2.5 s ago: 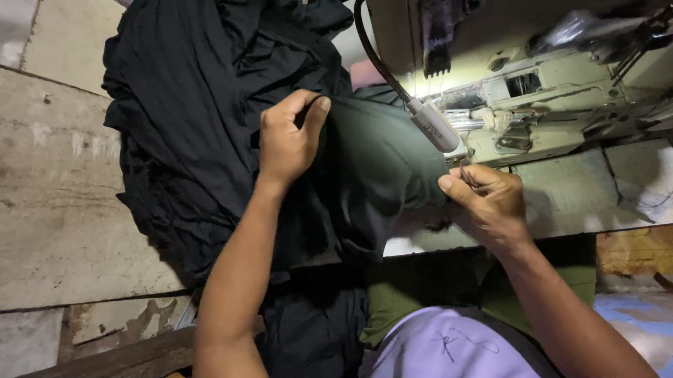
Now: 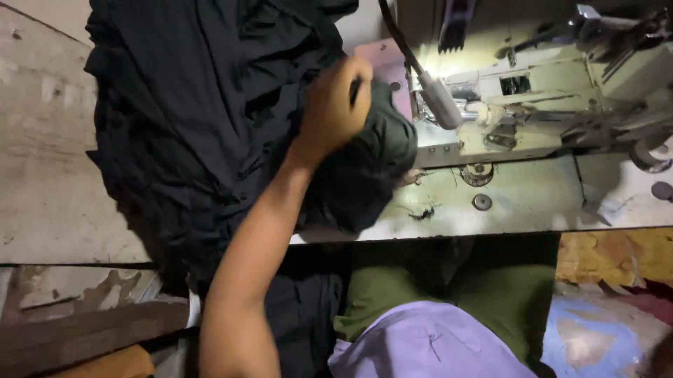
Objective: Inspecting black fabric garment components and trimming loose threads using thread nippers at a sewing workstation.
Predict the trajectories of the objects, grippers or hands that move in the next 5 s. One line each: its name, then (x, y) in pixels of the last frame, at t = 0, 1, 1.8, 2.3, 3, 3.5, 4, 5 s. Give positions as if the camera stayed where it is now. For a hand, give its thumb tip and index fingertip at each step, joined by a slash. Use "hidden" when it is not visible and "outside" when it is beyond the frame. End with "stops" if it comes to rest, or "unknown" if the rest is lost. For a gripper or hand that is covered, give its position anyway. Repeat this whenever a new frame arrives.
black fabric garment: (357, 168) (362, 180) (360, 183) (379, 183) (364, 206) (347, 231) (339, 289) (399, 212)
pink thread nippers: hidden (410, 121) (432, 150) (497, 141) (480, 197) (528, 218) stops
left hand: (368, 80)/(366, 78) (376, 114)/(383, 119) (383, 127)/(381, 120) (406, 109)/(408, 125) (352, 202)/(347, 203) (332, 282)/(319, 285) (225, 248)/(219, 243) (305, 100)/(298, 109)

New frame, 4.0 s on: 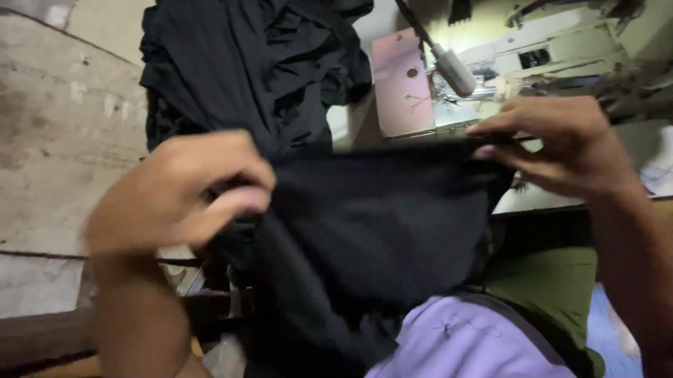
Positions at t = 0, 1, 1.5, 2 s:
black fabric garment: (368, 242) (423, 186) (432, 178) (447, 177)
left hand: (269, 200)/(264, 197) (328, 87)/(323, 96) (347, 79)/(351, 82) (367, 75)/(367, 86)
right hand: (485, 151)/(473, 134) (552, 116)/(556, 119) (603, 88)/(617, 102) (619, 96)/(629, 130)

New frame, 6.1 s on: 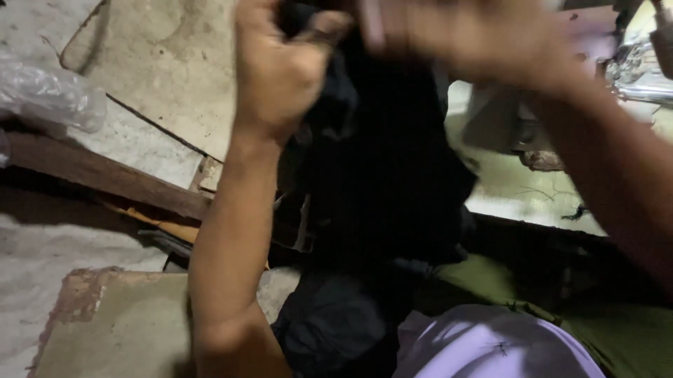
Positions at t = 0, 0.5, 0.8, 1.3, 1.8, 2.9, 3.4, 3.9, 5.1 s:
black fabric garment: (373, 158) (403, 149) (440, 148) (474, 181) (485, 181) (480, 164) (473, 167) (483, 161) (377, 176)
pink thread nippers: hidden outside outside outside outside outside outside (598, 179) outside
left hand: (329, 29)/outside outside (404, 1)/outside (549, 108)/(570, 106) (507, 65)/(511, 59) (607, 141)/(604, 149) (590, 150)/(584, 151) (599, 162)/(591, 162) (284, 71)/(273, 104)

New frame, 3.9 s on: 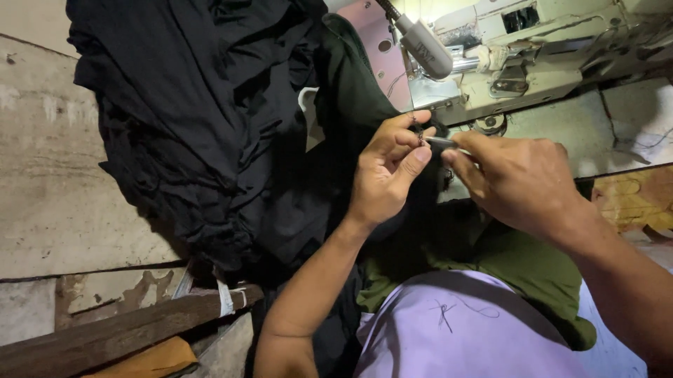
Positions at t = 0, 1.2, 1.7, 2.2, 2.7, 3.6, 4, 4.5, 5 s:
black fabric garment: (342, 173) (248, 229) (282, 361) (282, 315) stops
pink thread nippers: (447, 145) (537, 151) stops
black fabric garment: hidden hidden (219, 117) (219, 117) (236, 144) (219, 127) (243, 126) (278, 119) (286, 131)
left hand: (425, 151)/(420, 153) (2, 218)/(9, 265) (180, 308)/(163, 294) (101, 135)/(119, 138) (239, 293)/(254, 293) (71, 210)/(68, 198) (162, 200)/(163, 208) (225, 183)/(224, 167) (243, 97)/(213, 66)
right hand: (449, 161)/(459, 148) (337, 252)/(325, 208) (305, 332)/(302, 316) (296, 181)/(296, 180) (258, 99)/(261, 93) (273, 41)/(276, 48) (265, 52)/(264, 42) outside (261, 48)/(275, 62)

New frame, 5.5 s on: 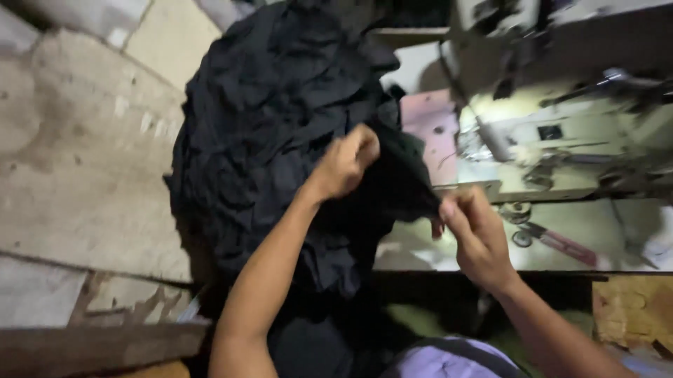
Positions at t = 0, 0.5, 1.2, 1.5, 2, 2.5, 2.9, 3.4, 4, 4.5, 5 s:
black fabric garment: (384, 189) (392, 223) (388, 220) (380, 228) (346, 216) (373, 226) (328, 211) (402, 205) (413, 214) (418, 205) (425, 207)
left hand: (374, 150)/(375, 148) (422, 200)/(422, 198) (418, 178)/(418, 177) (432, 207)/(422, 201) (403, 152)/(394, 155) (404, 171)/(400, 185) (348, 119)/(343, 125) (435, 149)/(432, 146) (448, 172)/(442, 168) (410, 139)/(407, 133) (412, 126)/(420, 137)
right hand: (452, 204)/(446, 210) (455, 218)/(449, 218) (450, 190)/(443, 196) (467, 202)/(461, 205) (398, 221)/(392, 218) (449, 212)/(463, 215) (400, 244)/(424, 232) (477, 175)/(466, 179) (470, 184)/(466, 175) (491, 180)/(496, 173) (495, 177)/(495, 173)

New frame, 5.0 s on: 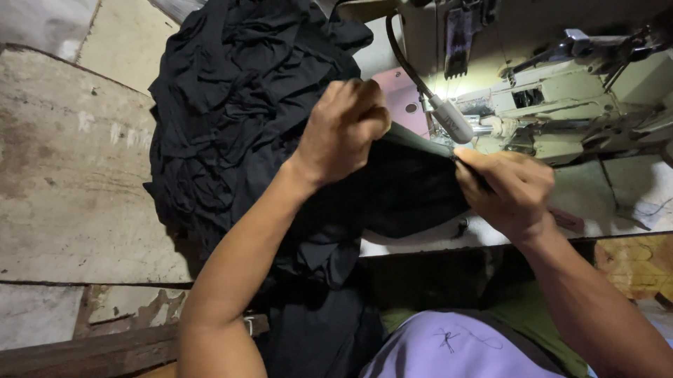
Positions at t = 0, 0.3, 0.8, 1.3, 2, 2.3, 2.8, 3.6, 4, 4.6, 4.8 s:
black fabric garment: (400, 194) (402, 197) (409, 192) (412, 198) (407, 198) (413, 198) (408, 184) (403, 160) (403, 177) (388, 186) (388, 187)
left hand: (367, 115)/(376, 127) (407, 156)/(410, 147) (414, 139)/(412, 143) (412, 153)/(422, 145) (407, 135)/(410, 137) (423, 128)/(419, 130) (418, 105)/(415, 102) (418, 197)/(392, 178) (388, 201)/(359, 176) (328, 134)/(329, 137) (330, 127)/(328, 133)
right hand: (462, 160)/(461, 156) (461, 154)/(462, 152) (453, 149)/(458, 150) (457, 157)/(475, 171) (439, 160)/(440, 160) (450, 165)/(445, 173) (452, 180)/(473, 204) (459, 170)/(464, 194) (476, 186)/(459, 191) (471, 198)/(461, 205) (466, 201)/(457, 195)

